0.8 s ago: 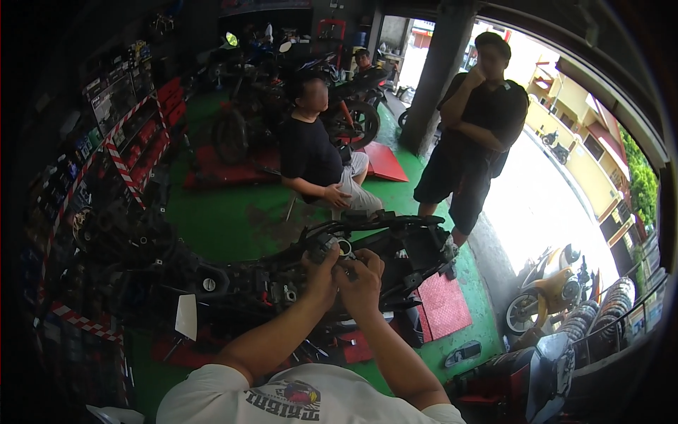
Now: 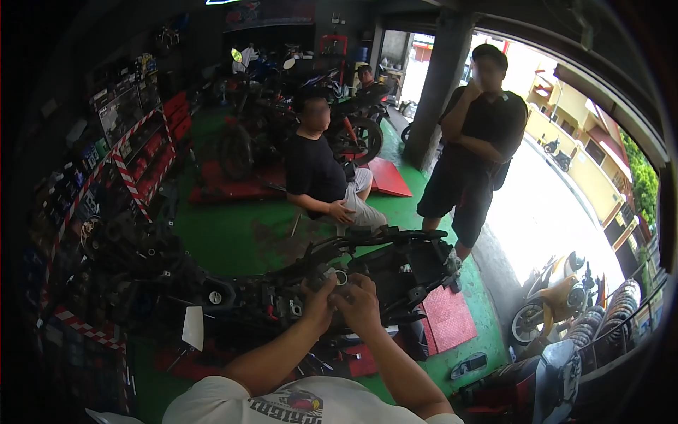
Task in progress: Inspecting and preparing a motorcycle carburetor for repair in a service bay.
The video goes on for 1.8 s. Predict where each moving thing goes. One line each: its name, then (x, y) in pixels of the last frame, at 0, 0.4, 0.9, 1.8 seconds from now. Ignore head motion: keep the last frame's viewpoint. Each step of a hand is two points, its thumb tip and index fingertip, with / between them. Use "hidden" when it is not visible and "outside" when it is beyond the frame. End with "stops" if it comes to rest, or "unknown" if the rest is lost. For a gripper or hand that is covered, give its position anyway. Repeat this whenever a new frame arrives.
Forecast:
metal motorcycle carburetor: (332, 279) (328, 284) (324, 289) (306, 314)
left hand: (332, 278)/(319, 272) (327, 284)/(313, 277) (323, 286)/(322, 283) (303, 312)/(305, 307)
right hand: (338, 299)/(340, 291) (333, 304)/(336, 295) (329, 309)/(331, 299) (304, 335)/(306, 325)

